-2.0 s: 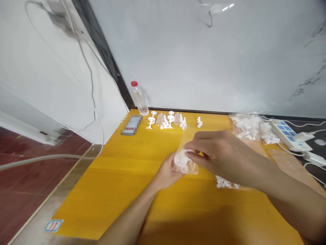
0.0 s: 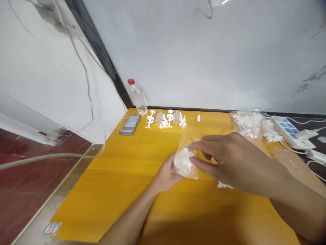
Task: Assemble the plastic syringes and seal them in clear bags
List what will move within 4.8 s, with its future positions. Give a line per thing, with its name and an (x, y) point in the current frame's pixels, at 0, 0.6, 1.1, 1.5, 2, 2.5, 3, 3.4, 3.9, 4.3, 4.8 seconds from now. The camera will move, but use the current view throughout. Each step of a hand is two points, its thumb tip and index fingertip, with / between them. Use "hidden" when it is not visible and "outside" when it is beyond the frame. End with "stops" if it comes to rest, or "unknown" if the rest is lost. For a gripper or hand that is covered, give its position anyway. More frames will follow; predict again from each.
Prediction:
clear bag with syringe and loose nozzles: (185, 159) (186, 158) (187, 160) (187, 159) (185, 159) (194, 168) (257, 234) outside (240, 239) (232, 221) (216, 190)
left hand: (191, 174)/(188, 159) (189, 176)/(187, 157) (190, 176)/(188, 160) (190, 176)/(187, 160) (190, 175)/(188, 160) (197, 183)/(194, 163) (206, 187)/(204, 172) (216, 188)/(203, 172) (197, 166)/(197, 165) (187, 171)/(178, 157) (184, 168)/(179, 166)
right hand: (199, 161)/(195, 155) (201, 118)/(202, 120) (203, 116)/(202, 111) (202, 115)/(202, 116) (201, 118)/(201, 118) (214, 162)/(209, 140) (234, 180)/(229, 180) (246, 182)/(235, 178) (230, 164)/(219, 157) (218, 168)/(214, 164) (231, 168)/(232, 159)

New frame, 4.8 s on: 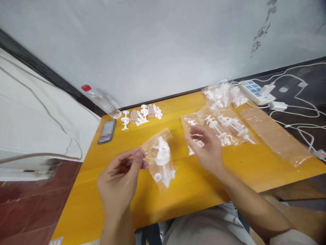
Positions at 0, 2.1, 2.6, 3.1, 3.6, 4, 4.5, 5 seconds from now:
clear bag with syringe and loose nozzles: (161, 160) (205, 95) (201, 90) (201, 90) (201, 90) hidden hidden hidden
clear bag with packed syringe: (192, 131) (192, 131) (191, 130) (188, 108) (185, 110) stops
clear bag with packed syringe: (217, 129) (217, 129) (212, 126) (206, 115) (196, 108) (181, 111) (187, 105) (180, 106)
left hand: (141, 152)/(139, 152) (184, 112)/(185, 111) (184, 114)/(184, 114) (183, 92)/(184, 92) (186, 87)/(187, 86) (190, 99)/(192, 101) (142, 113)/(142, 113) (149, 113)/(151, 111)
right hand: (185, 138)/(188, 131) (201, 81)/(210, 80) (208, 104)/(209, 105) (210, 93)/(213, 98) (208, 91)/(209, 95) (194, 98)/(195, 92) (184, 89)/(185, 91) (172, 90)/(174, 85)

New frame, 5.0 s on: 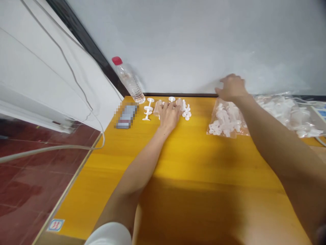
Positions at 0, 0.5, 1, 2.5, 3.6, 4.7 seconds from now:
clear syringe barrel: (179, 105) (169, 106) (175, 141) (194, 160) (207, 173) (215, 151)
white nozzle tip: (184, 104) (183, 102) (196, 141) (214, 162) (223, 174) (235, 159)
left hand: (178, 111)/(181, 108) (162, 107)/(163, 103) (168, 145)/(166, 139) (192, 168)/(189, 158) (202, 183)/(207, 177) (174, 126)/(173, 124)
right hand: (214, 90)/(218, 84) (188, 103)/(182, 101) (199, 136)/(199, 135) (215, 158)/(214, 162) (217, 159)/(225, 177) (231, 146)/(235, 165)

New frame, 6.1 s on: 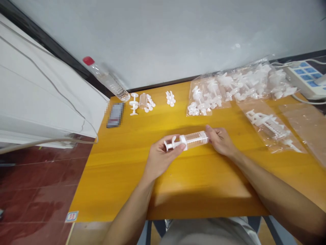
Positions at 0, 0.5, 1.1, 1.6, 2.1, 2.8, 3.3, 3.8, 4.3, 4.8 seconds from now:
clear syringe barrel: (195, 140) (190, 142) (186, 140) (180, 136) (147, 149) (157, 173) (182, 178) (166, 181) (176, 172) (153, 151)
white syringe plunger: (177, 143) (171, 144) (169, 142) (162, 141) (123, 161) (134, 180) (161, 192) (156, 188) (175, 157) (146, 146)
white nozzle tip: hidden (207, 141) (204, 137) (199, 132) (167, 140) (173, 169) (173, 175) (174, 181) (174, 188) hidden
clear plastic bag: (308, 128) (308, 128) (308, 128) outside (205, 180) (207, 175) (194, 183) (164, 186) (177, 190) (142, 154)
left hand: (185, 147)/(182, 139) (182, 149)/(175, 135) (180, 147)/(173, 136) (173, 144)/(166, 133) (138, 157)/(133, 147) (148, 176)/(144, 170) (180, 204)/(158, 158) (181, 191)/(126, 146) (179, 170)/(152, 139) (164, 159)/(121, 128)
right hand: (205, 125)/(215, 139) (209, 129)/(217, 141) (292, 132)/(304, 134) (310, 128)/(312, 123) (193, 164)/(200, 160) (190, 172)/(187, 165) (187, 175)/(178, 169) (184, 189)/(192, 147) (173, 140)/(172, 138) (158, 142)/(154, 141)

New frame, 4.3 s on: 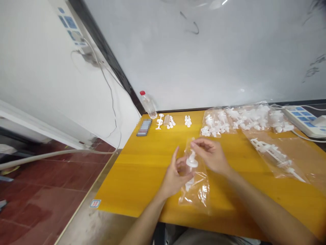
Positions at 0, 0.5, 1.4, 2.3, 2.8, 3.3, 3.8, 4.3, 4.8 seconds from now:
clear syringe barrel: (191, 174) (178, 152) (179, 159) (194, 163) (197, 165) (195, 170) (197, 166) (188, 156) (176, 148)
white syringe plunger: (192, 160) (180, 146) (173, 153) (187, 147) (190, 151) (192, 153) (190, 151) (186, 151) (176, 144)
white nozzle tip: (188, 187) hidden hidden (202, 177) (204, 178) (199, 186) hidden hidden hidden
clear plastic bag: (194, 178) (181, 149) (183, 157) (197, 162) (200, 166) (199, 175) (199, 168) (185, 150) (178, 141)
left hand: (194, 172)/(175, 146) (185, 159)/(161, 134) (170, 153)/(165, 142) (183, 154)/(181, 151) (187, 155)/(186, 155) (189, 155)/(190, 157) (190, 160)/(192, 160) (194, 164)/(187, 143) (181, 148)/(177, 139)
right hand: (194, 144)/(193, 145) (186, 144)/(182, 143) (189, 143)/(186, 143) (199, 135)/(196, 137) (198, 137)/(196, 143) (193, 167)/(199, 144) (190, 165)/(196, 143) (187, 165)/(192, 130) (187, 124)/(190, 122)

